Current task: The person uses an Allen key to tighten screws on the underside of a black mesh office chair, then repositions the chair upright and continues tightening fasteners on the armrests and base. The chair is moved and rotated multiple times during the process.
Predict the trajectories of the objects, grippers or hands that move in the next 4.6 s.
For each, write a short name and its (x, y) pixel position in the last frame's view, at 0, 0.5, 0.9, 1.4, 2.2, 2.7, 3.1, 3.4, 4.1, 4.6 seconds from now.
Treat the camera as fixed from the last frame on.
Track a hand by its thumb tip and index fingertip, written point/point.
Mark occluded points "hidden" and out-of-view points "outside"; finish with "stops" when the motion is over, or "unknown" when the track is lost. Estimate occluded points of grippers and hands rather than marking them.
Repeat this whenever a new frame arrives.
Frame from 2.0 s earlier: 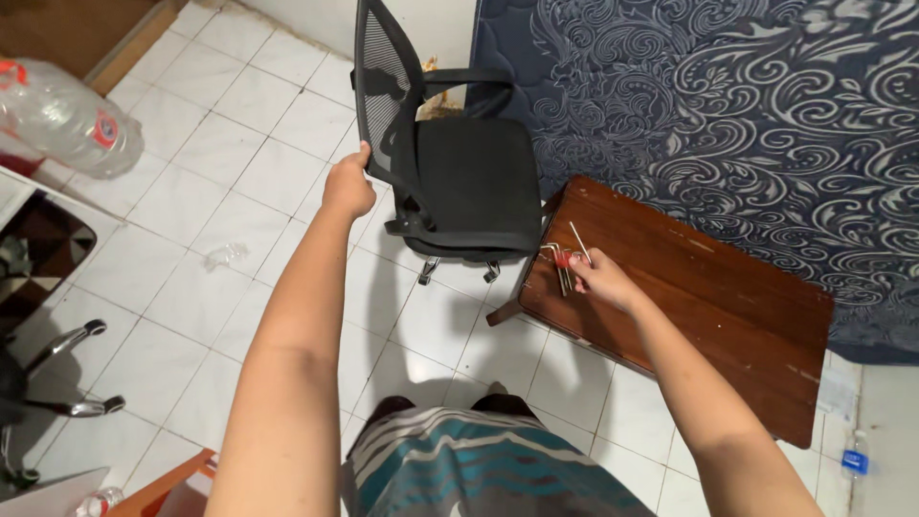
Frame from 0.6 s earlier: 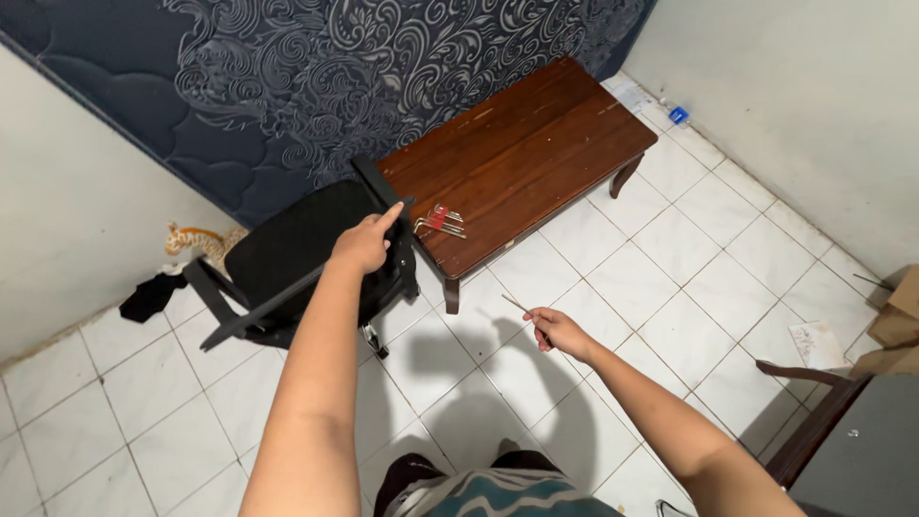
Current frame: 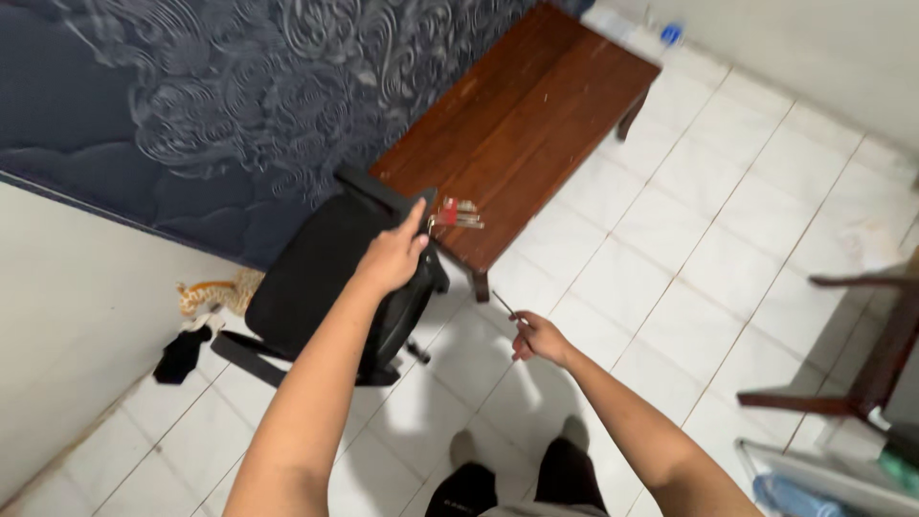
black mesh office chair: (342, 280) (416, 233) stops
long silver Allen key: (507, 307) (450, 257) (436, 234) (430, 234) (432, 233) (431, 232) (446, 247) (442, 243) stops
left hand: (424, 240)/(419, 199) (420, 217)/(426, 175) (417, 226)/(426, 190) (412, 230)/(420, 196) (418, 232)/(426, 199) (413, 231)/(420, 199) stops
right hand: (520, 321)/(508, 320) (460, 268)/(457, 267) (443, 242)/(439, 240) (443, 241)/(438, 246) (446, 240)/(441, 244) (442, 240)/(438, 245) (460, 254)/(458, 254) (453, 252)/(451, 253) (447, 259)/(448, 262) (449, 252)/(445, 261)

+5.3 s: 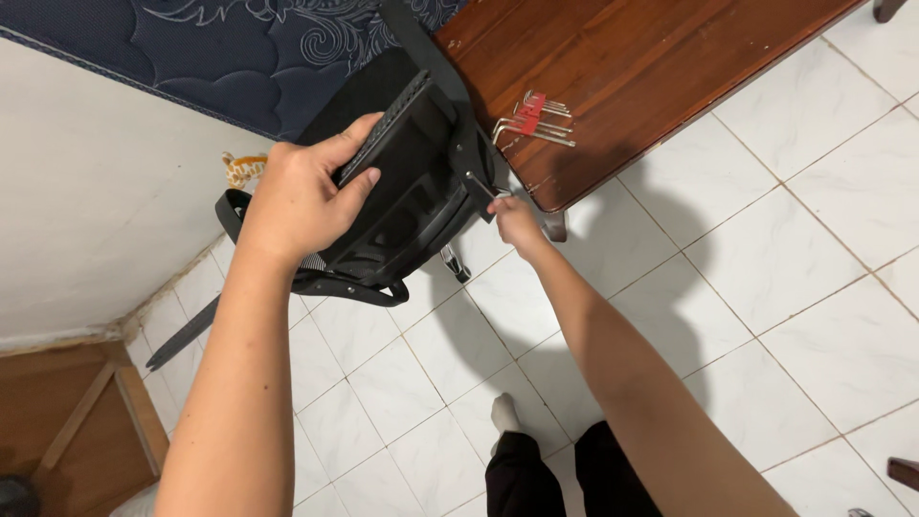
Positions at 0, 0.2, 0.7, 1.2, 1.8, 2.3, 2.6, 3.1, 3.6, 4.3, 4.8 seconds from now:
black mesh office chair: (388, 180) (367, 191) (241, 304) (173, 376) (188, 356) (235, 288) (261, 259) (271, 243) (334, 205) (373, 177) (379, 175)
long silver Allen key: (482, 187) (513, 227) (563, 282) (355, 204) (144, 363) (200, 282) (226, 218) (231, 229) (461, 195) hidden hidden
left hand: (370, 174)/(383, 113) (364, 176)/(371, 113) (227, 287)/(217, 239) (62, 451)/(60, 401) (122, 474)/(126, 432) (136, 457)/(141, 419) (174, 450)/(177, 414) (246, 417)/(248, 385) (280, 357)/(281, 322) (309, 327)/(307, 300) (304, 321)/(301, 300)
right hand: (501, 202)/(495, 213) (519, 239)/(514, 243) (576, 298)/(564, 309) (387, 244)/(404, 264) (156, 377)/(171, 343) (220, 309)/(239, 259) (261, 258)/(274, 195) (273, 262)/(261, 210) (444, 241)/(464, 239) (337, 285)/(350, 288) (329, 295)/(342, 292)

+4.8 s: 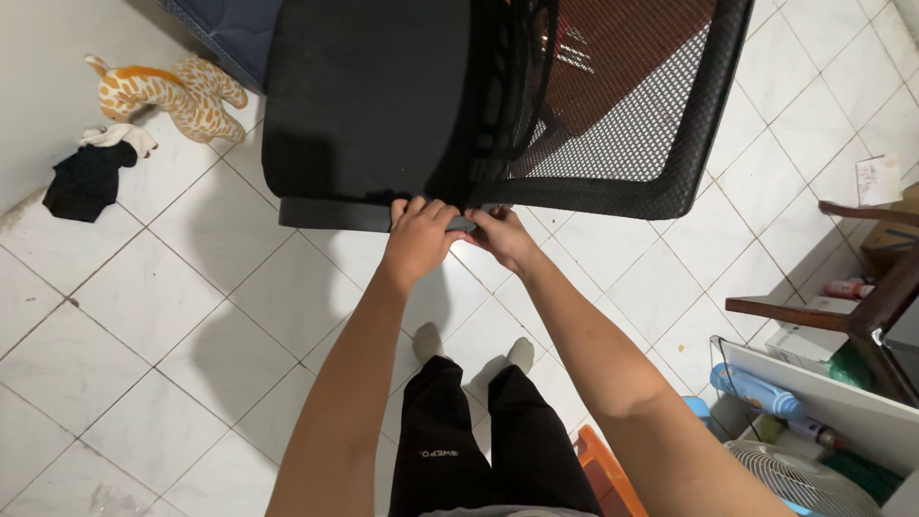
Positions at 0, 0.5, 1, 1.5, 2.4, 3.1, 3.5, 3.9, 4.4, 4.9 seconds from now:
black mesh office chair: (457, 108) (452, 101) (450, 103) (428, 124) (410, 135) stops
long silver Allen key: hidden hidden hidden (561, 246) (755, 384) (754, 401) (903, 243) outside outside outside
left hand: (464, 236)/(455, 216) (466, 238)/(455, 217) (470, 239)/(461, 214) (327, 287)/(321, 265) outside (274, 516)/(264, 448) (436, 397)/(401, 339) (674, 220)/(616, 172) outside outside
right hand: (471, 212)/(471, 213) (470, 208)/(473, 215) (474, 208)/(473, 219) (561, 263)/(548, 267) (747, 400)/(733, 417) (765, 423)/(748, 440) (899, 281)/(859, 278) outside outside outside

